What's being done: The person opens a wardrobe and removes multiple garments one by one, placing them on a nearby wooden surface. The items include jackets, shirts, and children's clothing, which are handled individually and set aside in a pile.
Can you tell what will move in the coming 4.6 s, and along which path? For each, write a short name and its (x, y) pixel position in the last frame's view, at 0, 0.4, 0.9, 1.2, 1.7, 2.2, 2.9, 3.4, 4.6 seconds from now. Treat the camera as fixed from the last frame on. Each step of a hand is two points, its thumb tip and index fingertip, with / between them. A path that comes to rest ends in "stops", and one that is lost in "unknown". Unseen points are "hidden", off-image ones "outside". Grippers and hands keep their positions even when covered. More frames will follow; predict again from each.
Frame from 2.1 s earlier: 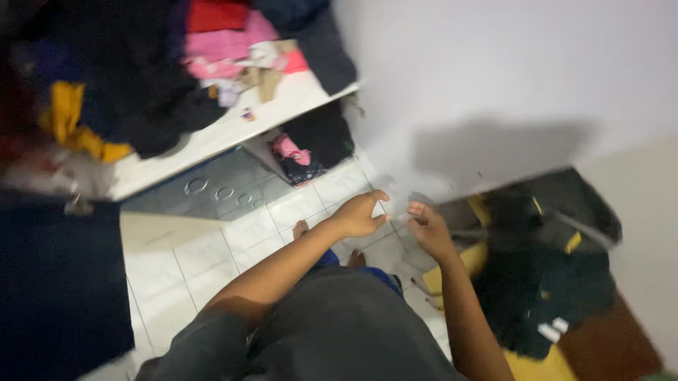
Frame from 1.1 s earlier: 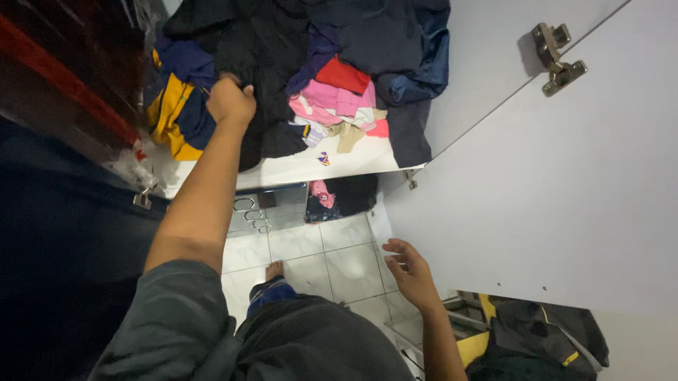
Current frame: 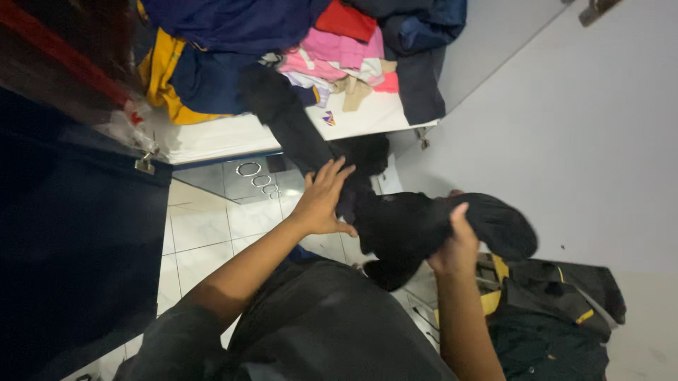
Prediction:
black garment: (397, 222) (414, 251) (497, 270) (574, 342) outside outside (533, 371) stops
dark navy jacket with shiny lining: (418, 32) (418, 32) (418, 32) (418, 32) (418, 32) (418, 32) (418, 32) (418, 32) outside
left hand: (348, 228)/(353, 172) (398, 222)/(407, 207) (468, 272)/(480, 227) (496, 350)/(515, 334) outside outside (400, 235)/(398, 215) (238, 78)/(206, 37) (389, 66)/(398, 44)
right hand: (461, 206)/(438, 197) (416, 249)/(446, 218) (459, 287)/(473, 280) (514, 333)/(544, 334) outside outside (449, 308)/(458, 288) (391, 275)/(398, 253) (382, 271)/(390, 252)

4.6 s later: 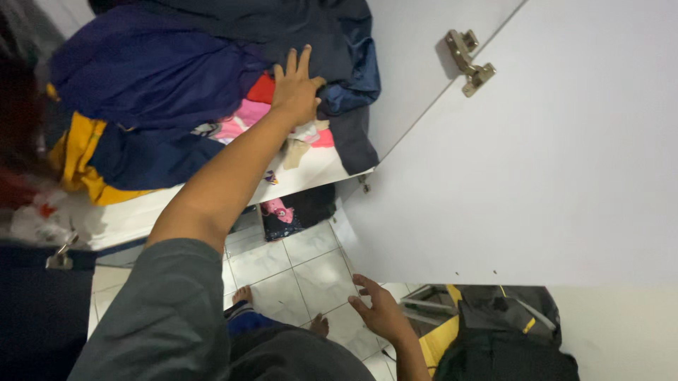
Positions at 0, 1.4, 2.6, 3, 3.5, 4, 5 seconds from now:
dark navy jacket with shiny lining: (312, 42) (344, 258) outside (627, 380) (614, 380) hidden hidden
left hand: (314, 102)/(318, 83) (319, 326)/(323, 247) outside outside/(507, 376) (418, 330)/(415, 302) (253, 333)/(247, 311) (127, 142)/(105, 118)
right hand: (349, 297)/(354, 276) (367, 266)/(355, 260) outside outside (412, 323)/(416, 305) (295, 310)/(299, 283) (223, 139)/(215, 124)

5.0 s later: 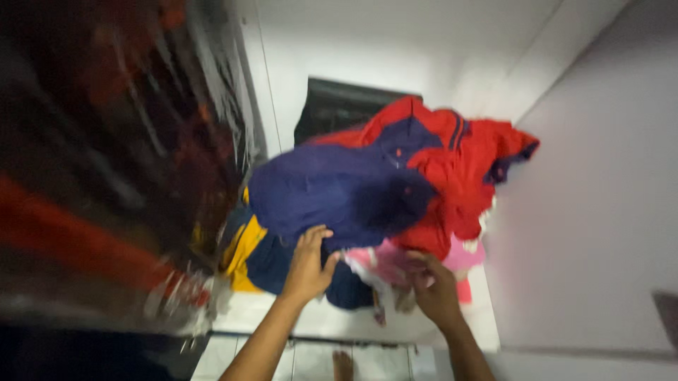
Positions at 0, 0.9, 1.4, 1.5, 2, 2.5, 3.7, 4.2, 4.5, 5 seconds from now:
red and purple varsity jacket: (387, 180) (396, 196) (348, 229) (336, 235) (274, 321) (278, 342) (323, 359) outside outside outside
left hand: (337, 250)/(329, 227) (356, 225)/(325, 190) (300, 252)/(299, 238) (288, 264)/(291, 249) (223, 303)/(229, 292) (229, 316)/(226, 307) (322, 375)/(318, 319) outside outside/(347, 377) outside
right hand: (413, 268)/(410, 252) (369, 236)/(370, 218) (377, 214)/(377, 193) (367, 218)/(368, 195) (318, 306)/(295, 222) (313, 341)/(292, 305) (387, 333)/(386, 318) outside outside outside

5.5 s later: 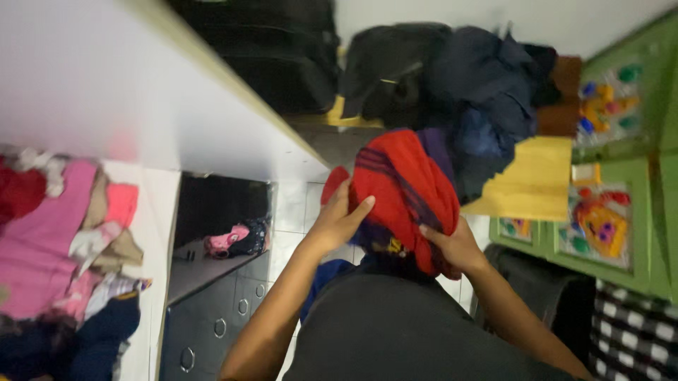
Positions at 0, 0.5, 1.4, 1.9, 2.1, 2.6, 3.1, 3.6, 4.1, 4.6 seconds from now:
red and purple varsity jacket: (403, 196) (439, 98) (444, 71) stops
navy and yellow jacket: (74, 344) (74, 344) (74, 344) (74, 344) (74, 344) (74, 344) outside (22, 357) (119, 325) (195, 276)
left hand: (373, 201)/(353, 177) (395, 164)/(388, 140) (383, 175)/(379, 161) (272, 216)/(261, 207) (227, 256)/(218, 247) (38, 380)/outside outside outside outside outside/(94, 344)
right hand: (421, 228)/(428, 204) (466, 127)/(475, 118) (378, 181)/(373, 165) (285, 225)/(272, 212) (255, 268)/(240, 258) (179, 334)/(164, 326) (135, 361)/(123, 355) (100, 366)/(104, 357) (124, 317)/(124, 323) (196, 289)/(172, 298)

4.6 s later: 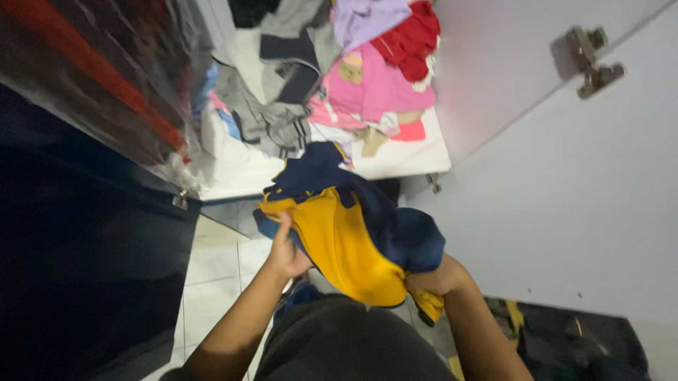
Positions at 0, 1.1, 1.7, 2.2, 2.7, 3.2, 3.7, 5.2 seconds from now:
navy and yellow jacket: (350, 233) (460, 271) (536, 334) (612, 362) outside outside outside hidden
grey jacket with navy panels: (273, 79) (273, 79) (273, 79) (273, 79) (273, 79) (273, 79) (273, 79) (225, 20)
left hand: (284, 216)/(325, 206) (488, 302)/(489, 304) (581, 364)/(614, 321) outside outside (550, 350)/(557, 327) (378, 269)/(376, 249) (250, 65)/(211, 24)
right hand: (409, 280)/(387, 259) (496, 321)/(521, 300) (604, 377)/(645, 369) (594, 378)/(635, 376) outside (537, 336)/(558, 322) (412, 274)/(416, 252) (326, 151)/(327, 138)

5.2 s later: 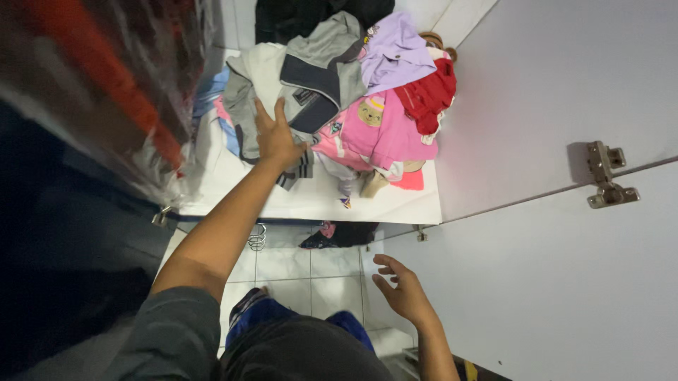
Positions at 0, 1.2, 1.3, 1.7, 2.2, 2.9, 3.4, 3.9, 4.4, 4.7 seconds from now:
grey jacket with navy panels: (297, 95) (282, 211) (285, 210) (295, 199) (320, 203) (356, 230) (350, 227) (365, 267) (404, 349) (383, 363)
lavender child's cardigan: (394, 53) (393, 44) (395, 40) (398, 36) (386, 36) stops
pink and white child's jacket: (222, 109) (222, 109) (222, 109) (222, 109) (222, 109) (271, 108) (311, 108) (311, 171) (424, 304) (430, 314)
left hand: (307, 144)/(278, 94) (270, 210)/(271, 182) (265, 207)/(275, 177) (285, 194)/(295, 166) (320, 182)/(303, 152) (280, 133)/(275, 107) (317, 130)/(335, 104) (301, 237)/(294, 145) outside/(355, 282) outside/(365, 335)
right hand: (374, 275)/(375, 256) (389, 78)/(384, 67) (399, 78)/(394, 64) (433, 56)/(427, 62) (324, 195)/(305, 141) (367, 216)/(372, 177) (361, 201)/(378, 167) (339, 227)/(360, 186) (380, 378)/(412, 336) outside/(414, 368)

